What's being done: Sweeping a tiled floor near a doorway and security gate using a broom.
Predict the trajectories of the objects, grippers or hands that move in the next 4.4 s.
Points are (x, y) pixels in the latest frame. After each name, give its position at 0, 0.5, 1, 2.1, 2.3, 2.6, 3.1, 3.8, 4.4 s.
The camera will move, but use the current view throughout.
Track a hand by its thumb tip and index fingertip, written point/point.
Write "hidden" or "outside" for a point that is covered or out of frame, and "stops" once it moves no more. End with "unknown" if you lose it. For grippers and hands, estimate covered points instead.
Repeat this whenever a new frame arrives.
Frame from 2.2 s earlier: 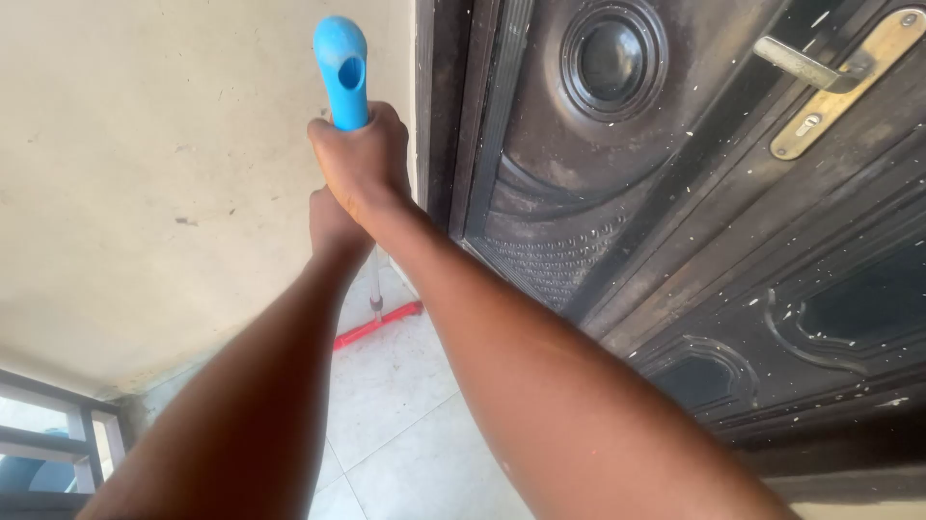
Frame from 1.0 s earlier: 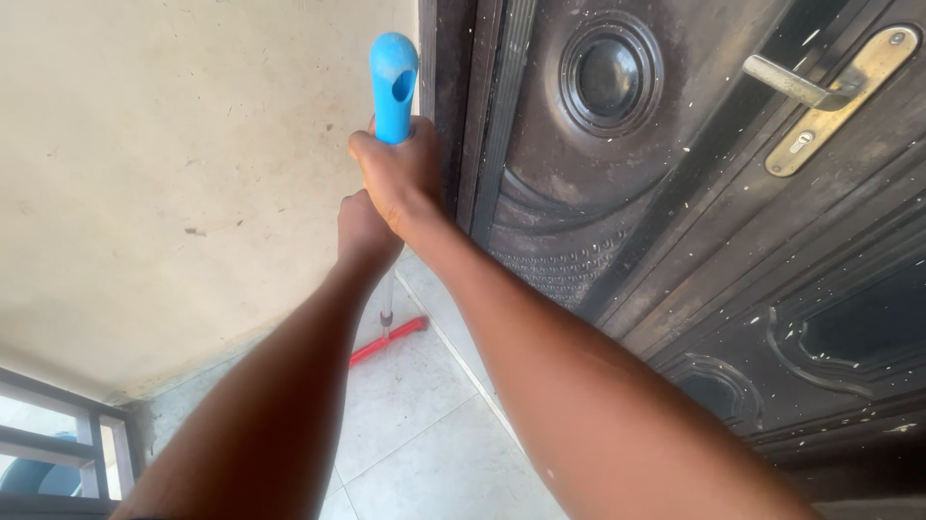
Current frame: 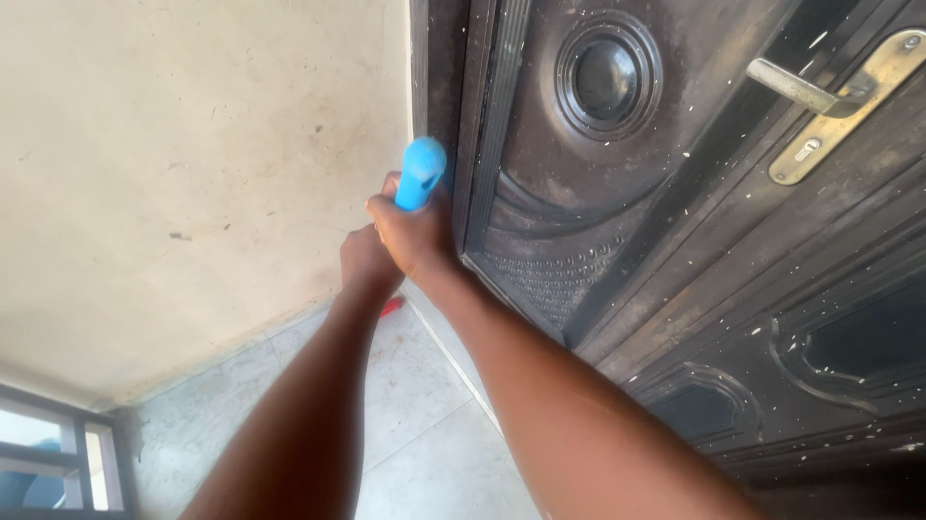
broom with blue grip and red head: (414, 192) (394, 135) (389, 201) (356, 184) (356, 203) (355, 232) (328, 170) (348, 199) (341, 154)
left hand: (408, 234)/(397, 242) (403, 198)/(391, 204) (391, 247)/(379, 257) (366, 210)/(360, 197) (361, 224)/(363, 216) (345, 232)/(366, 223) (355, 231)/(353, 235) (363, 256)/(356, 247) (367, 233)/(356, 224)
right hand: (372, 202)/(386, 215) (350, 145)/(372, 160) (345, 202)/(362, 206) (313, 199)/(334, 201) (314, 215)/(329, 233) (311, 232)/(327, 250) (279, 171)/(309, 205) (301, 208)/(321, 231) (291, 160)/(315, 192)

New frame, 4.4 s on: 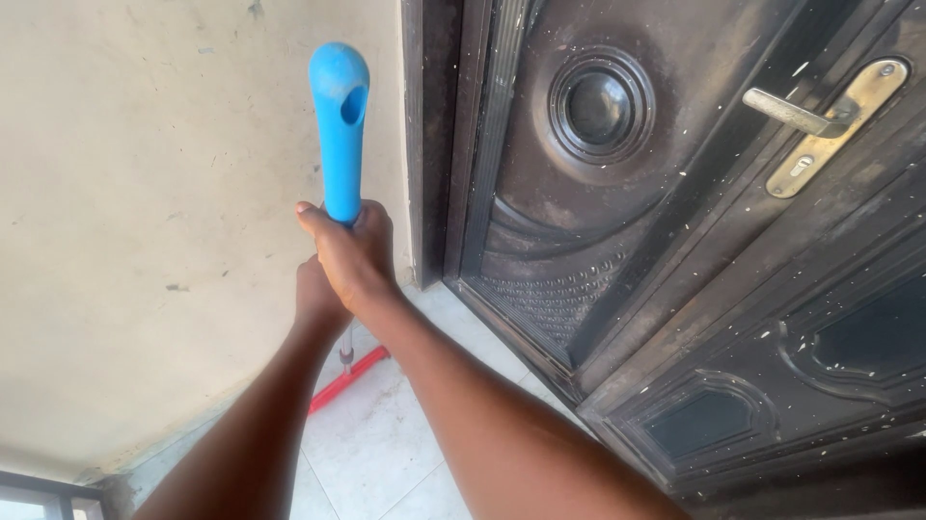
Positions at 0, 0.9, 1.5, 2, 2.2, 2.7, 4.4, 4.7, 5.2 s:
broom with blue grip and red head: (343, 194) (374, 182) (391, 203) (444, 257) (454, 250) (434, 197) (390, 360) (361, 335) (401, 348)
left hand: (369, 267)/(357, 259) (397, 260)/(386, 255) (397, 247)/(389, 249) (430, 290)/(422, 293) (446, 296)/(436, 294) (448, 280)/(441, 259) (343, 374)/(367, 383) (311, 350)/(340, 355) (398, 338)/(379, 311)
right hand: (299, 205)/(325, 235) (335, 197)/(354, 224) (352, 202)/(368, 213) (400, 257)/(410, 274) (415, 252)/(426, 267) (403, 212)/(416, 226) (365, 382)/(388, 409) (331, 361)/(350, 375) (363, 366)/(384, 379)

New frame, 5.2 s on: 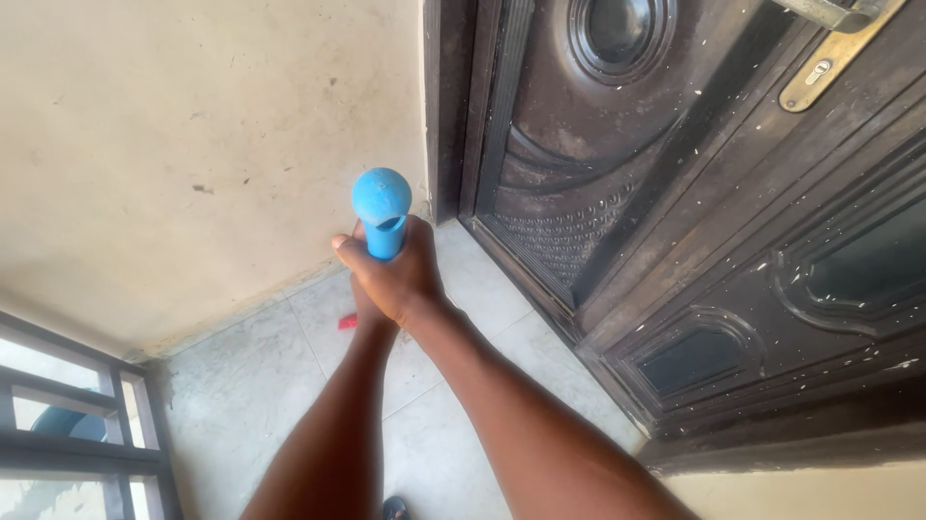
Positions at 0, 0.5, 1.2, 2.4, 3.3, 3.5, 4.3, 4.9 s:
broom with blue grip and red head: (383, 241) (362, 226) (385, 243) (418, 232) (473, 191) (479, 204) (412, 173) (337, 205)
left hand: (386, 238)/(370, 212) (346, 233)/(376, 234) (403, 243)/(384, 226) (437, 244)/(422, 234) (465, 235)/(456, 246) (476, 249)/(465, 255) (411, 206)/(407, 211) (321, 225)/(324, 241)
right hand: (338, 241)/(359, 257) (312, 235)/(356, 267) (340, 254)/(366, 271) (372, 245)/(397, 252) (421, 200)/(451, 223) (426, 217)/(455, 235) (349, 165)/(381, 193) (265, 199)/(295, 221)

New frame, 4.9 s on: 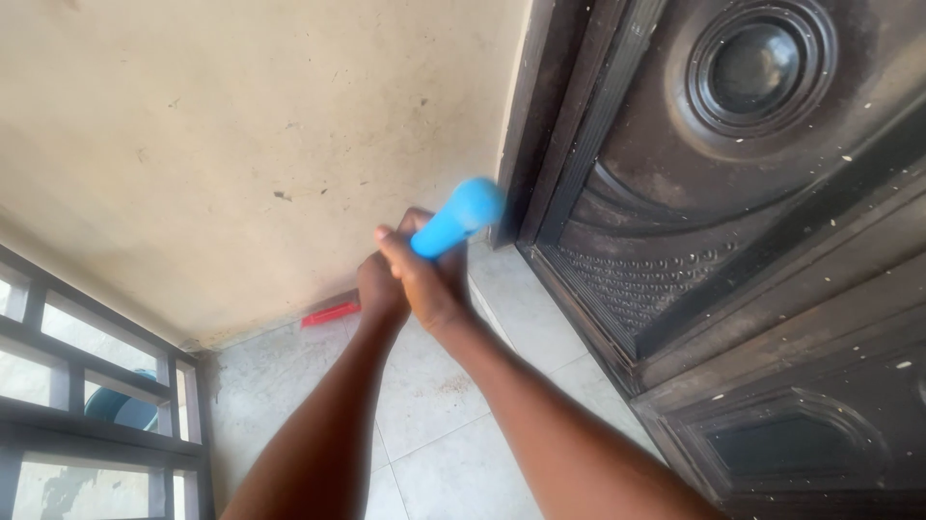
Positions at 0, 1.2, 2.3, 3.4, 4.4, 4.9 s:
broom with blue grip and red head: (435, 238) (440, 289) (388, 291) (410, 321) (383, 310) (421, 232)
left hand: (410, 252)/(408, 267) (422, 314)/(419, 329) (386, 297)/(378, 298) (402, 314)/(404, 313) (402, 311)/(389, 302) (430, 300)/(430, 309)
right hand: (380, 233)/(405, 258) (381, 315)/(413, 335) (333, 332)/(363, 329) (359, 372)/(387, 368) (351, 355)/(372, 354) (390, 303)/(413, 312)

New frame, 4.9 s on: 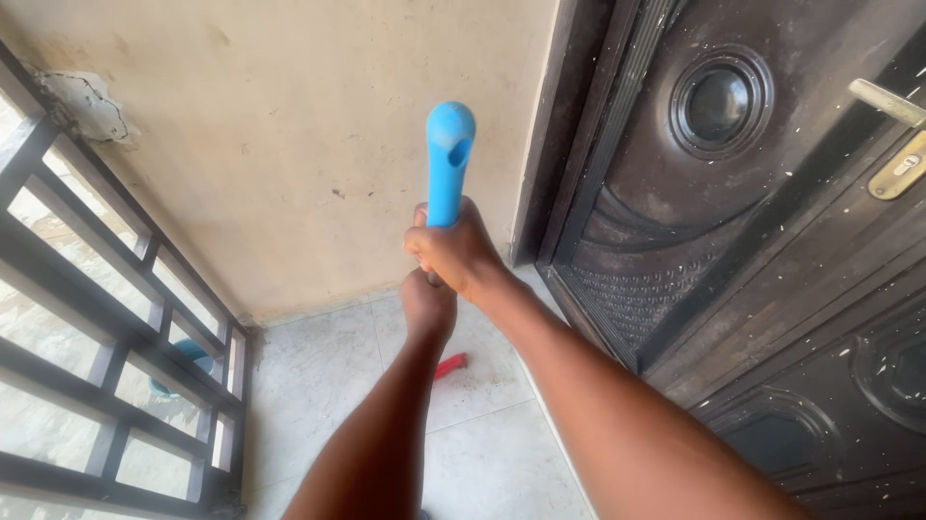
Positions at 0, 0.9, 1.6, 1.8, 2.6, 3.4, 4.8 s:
broom with blue grip and red head: (443, 205) (467, 242) (481, 277) (477, 274) (515, 230) (564, 281) (587, 319)
left hand: (445, 273)/(445, 282) (458, 272)/(452, 274) (475, 308)/(473, 321) (476, 310)/(469, 318) (486, 246)/(484, 255) (534, 289)/(534, 294) (554, 308)/(550, 323)
right hand: (413, 243)/(430, 249) (432, 258)/(445, 264) (447, 312)/(465, 318) (447, 312)/(465, 318) (471, 239)/(482, 246) (521, 293)/(535, 300) (551, 328)/(558, 334)

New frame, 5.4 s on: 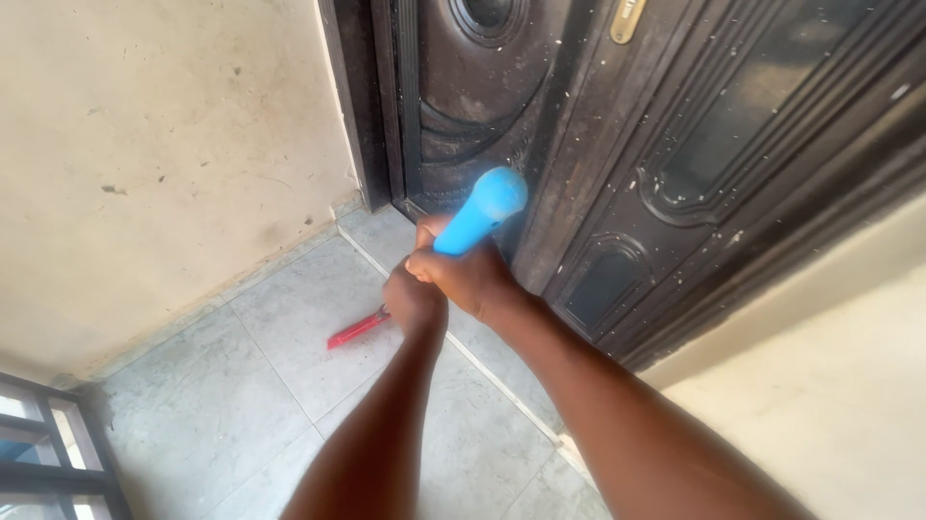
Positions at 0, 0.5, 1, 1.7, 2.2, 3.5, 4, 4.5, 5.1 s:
broom with blue grip and red head: (459, 235) (492, 251) (410, 257) (398, 261) (469, 287) (400, 294) (378, 295) (347, 311) (348, 337)
left hand: (431, 260)/(429, 270) (449, 274)/(446, 282) (383, 258)/(385, 270) (391, 274)/(384, 285) (445, 307)/(437, 322) (377, 307)/(371, 315) (374, 301)/(365, 301) (333, 311)/(339, 316) (341, 344)/(338, 357)
right hand: (416, 264)/(431, 269) (442, 286)/(454, 294) (359, 271)/(370, 278) (356, 285)/(373, 287) (434, 334)/(450, 338) (368, 335)/(385, 333) (352, 346)/(374, 345) (303, 351)/(317, 347) (303, 382)/(323, 382)

